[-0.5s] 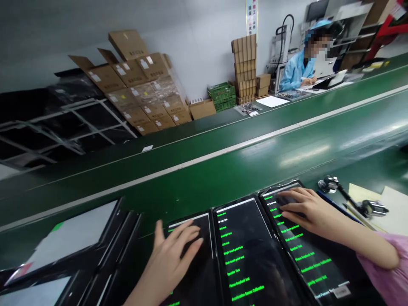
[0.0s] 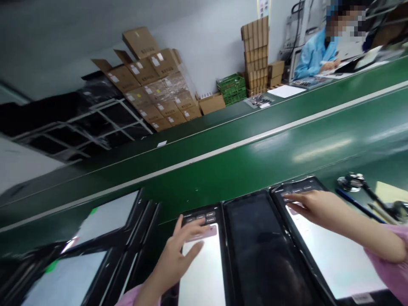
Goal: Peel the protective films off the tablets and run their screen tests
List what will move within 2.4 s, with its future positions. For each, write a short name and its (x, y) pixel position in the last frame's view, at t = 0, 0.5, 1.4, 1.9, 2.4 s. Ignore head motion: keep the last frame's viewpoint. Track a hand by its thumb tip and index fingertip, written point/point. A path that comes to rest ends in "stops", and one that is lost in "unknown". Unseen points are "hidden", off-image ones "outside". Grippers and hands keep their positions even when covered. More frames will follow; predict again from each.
left hand: (203, 241)/(207, 235) (189, 229)/(190, 229) (190, 229)/(194, 225) (216, 238)/(213, 218) (215, 241)/(220, 222)
right hand: (289, 199)/(280, 198) (276, 200)/(269, 197) (247, 214)/(241, 209) (311, 222)/(294, 210) (341, 209)/(327, 203)

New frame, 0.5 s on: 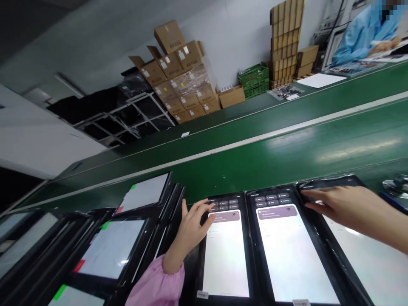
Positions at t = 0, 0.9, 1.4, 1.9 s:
left hand: (211, 212)/(212, 212) (212, 212)/(215, 209) (236, 225)/(233, 206) (236, 226)/(242, 210)
right hand: (305, 197)/(295, 193) (269, 207)/(263, 201) (348, 224)/(326, 209) (393, 215)/(369, 208)

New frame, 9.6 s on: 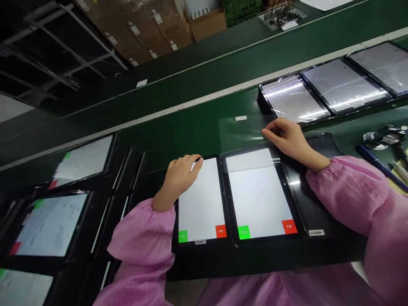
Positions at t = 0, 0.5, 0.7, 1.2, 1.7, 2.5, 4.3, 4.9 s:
clear protective film: (247, 143) (248, 139) (247, 139) (244, 147) (240, 149) (250, 141) (262, 194) (262, 194)
clear protective film: (200, 201) (200, 201) (200, 201) (200, 201) (200, 201) (200, 201) (174, 153) (189, 207)
left hand: (199, 160)/(202, 160) (207, 157)/(212, 155) (212, 165)/(217, 162) (272, 246)/(265, 225) (258, 248)/(256, 245) (208, 170)/(211, 165) (128, 142)/(133, 149) (187, 243)/(189, 237)
right hand: (261, 131)/(266, 136) (260, 129)/(267, 132) (260, 129)/(266, 133) (258, 132)/(265, 134) (258, 132)/(266, 134) (268, 125)/(274, 129) (251, 223)/(238, 214) (190, 206)/(205, 211)

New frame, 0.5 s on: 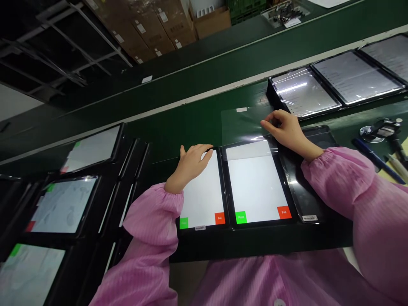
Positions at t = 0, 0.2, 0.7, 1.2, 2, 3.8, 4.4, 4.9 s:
clear protective film: (249, 133) (247, 133) (244, 140) (240, 142) (250, 135) (259, 183) stops
clear protective film: (201, 191) (201, 191) (201, 191) (201, 191) (201, 191) (176, 142) (190, 192) (191, 252)
left hand: (208, 149)/(213, 148) (213, 156)/(217, 154) (267, 230)/(261, 211) (253, 230)/(252, 228) (209, 160)/(212, 156) (135, 129)/(140, 136) (187, 226)/(190, 222) (187, 271)/(192, 274)
right hand: (259, 123)/(266, 126) (259, 123)/(265, 126) (258, 125)/(264, 127) (258, 124)/(265, 127) (267, 117)/(273, 121) (248, 209)/(236, 200) (191, 191)/(205, 197) (225, 287)/(218, 279)

